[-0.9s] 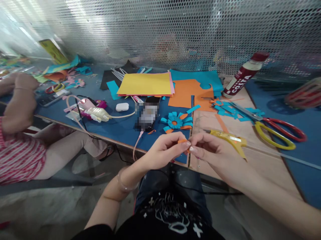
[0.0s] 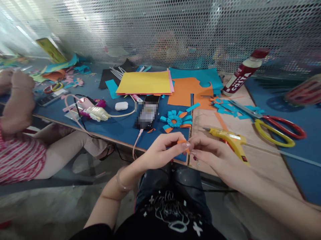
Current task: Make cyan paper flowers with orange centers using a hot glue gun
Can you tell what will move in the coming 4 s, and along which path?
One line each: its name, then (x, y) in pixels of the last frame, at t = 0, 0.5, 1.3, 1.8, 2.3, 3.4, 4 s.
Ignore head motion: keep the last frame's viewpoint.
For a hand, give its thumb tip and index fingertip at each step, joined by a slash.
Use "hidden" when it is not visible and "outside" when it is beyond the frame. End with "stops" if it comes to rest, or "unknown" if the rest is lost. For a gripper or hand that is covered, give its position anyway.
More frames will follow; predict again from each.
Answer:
orange paper petal loop: (184, 145) (186, 147) (185, 147) (185, 148) (182, 148) (176, 147) (177, 150)
left hand: (189, 145)/(184, 153) (192, 149)/(186, 156) (192, 152)/(181, 159) (195, 152)/(182, 159) (190, 155)/(179, 158) (182, 145)/(176, 153) (183, 149)/(177, 157)
right hand: (189, 150)/(190, 153) (189, 156)/(191, 158) (187, 159)/(188, 158) (185, 159)/(189, 159) (192, 146)/(189, 141) (190, 150)/(193, 154) (184, 157)/(184, 153)

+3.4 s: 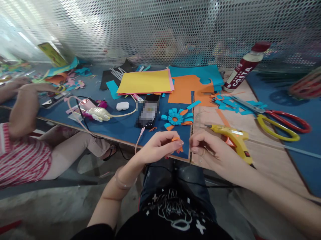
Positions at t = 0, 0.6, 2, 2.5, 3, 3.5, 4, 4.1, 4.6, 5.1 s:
orange paper petal loop: (178, 144) (179, 146) (175, 142) (172, 138) (176, 133) (183, 143) stops
left hand: (183, 142)/(177, 150) (184, 145)/(178, 154) (179, 137)/(174, 145) (175, 135)/(171, 143) (180, 134)/(177, 140) (184, 146)/(182, 134) (192, 152)/(197, 145) (192, 156)/(198, 152) (129, 151)/(123, 155) (95, 161)/(100, 159)
right hand: (192, 146)/(195, 151) (186, 153)/(186, 150) (170, 151)/(176, 154) (197, 144)/(193, 156) (189, 140)/(182, 146) (191, 144)/(187, 150) (190, 148)/(186, 155) (193, 155)/(190, 163) (193, 161)/(183, 160) (204, 143)/(202, 146)

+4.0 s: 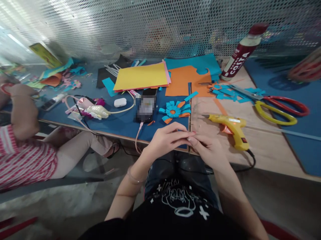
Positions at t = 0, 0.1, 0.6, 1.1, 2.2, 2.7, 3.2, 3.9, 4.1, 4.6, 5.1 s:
cyan paper flower with orange center: (173, 112) (173, 112) (173, 112) (173, 112) (173, 112) (173, 112) (173, 112) (173, 113) (173, 112) (175, 108) (177, 120)
left hand: (189, 142)/(194, 134) (189, 145)/(194, 141) (129, 144)/(123, 149) (97, 157)/(101, 154) (173, 141)/(177, 136) (173, 146)/(178, 136) (165, 122)/(164, 119) (167, 117)/(164, 117) (168, 118)/(164, 116) (168, 114)/(165, 101) (172, 123)/(169, 121)
right hand: (188, 138)/(184, 145) (190, 144)/(188, 153) (190, 150)/(180, 150) (201, 132)/(200, 136) (187, 137)/(187, 130) (186, 134)/(186, 132) (197, 110)/(199, 114) (176, 117)/(167, 103) (178, 115)/(168, 102) (179, 103)/(170, 100) (182, 119)/(175, 118)

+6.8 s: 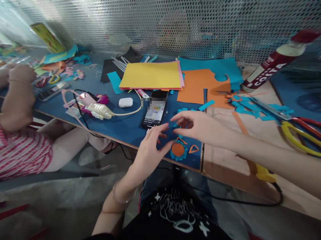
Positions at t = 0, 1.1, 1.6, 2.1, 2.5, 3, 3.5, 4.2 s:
cyan paper flower with orange center: (178, 150) (173, 141) (195, 125) (186, 121) (191, 123) (193, 123) (199, 126) (204, 124)
left hand: (171, 141)/(169, 125) (164, 148)/(167, 145) (178, 132)/(178, 127) (167, 134)/(172, 128) (171, 135)/(174, 131) (178, 133)/(180, 127) (175, 126)/(174, 124) (183, 122)/(180, 123)
right hand: (174, 131)/(171, 122) (192, 101)/(187, 101) (199, 124)/(197, 120) (190, 119)/(188, 115) (196, 120)/(192, 117) (197, 120)/(196, 117) (203, 123)/(203, 122) (212, 121)/(209, 119)

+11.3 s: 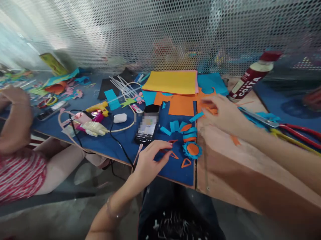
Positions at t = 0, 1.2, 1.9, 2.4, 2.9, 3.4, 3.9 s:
small cyan paper petal: (168, 148) (185, 151) (186, 151) (186, 151) (184, 151) (181, 153) (185, 151)
left hand: (168, 151)/(172, 148) (182, 155)/(184, 151) (182, 155)/(185, 153) (184, 156)/(187, 153) (185, 158)/(188, 153) stops
right hand: (203, 107)/(198, 101) (201, 158)/(192, 150) (200, 157)/(191, 150) (199, 157)/(191, 150) (200, 156)/(192, 150) (200, 157)/(191, 152) (199, 159)/(190, 150)

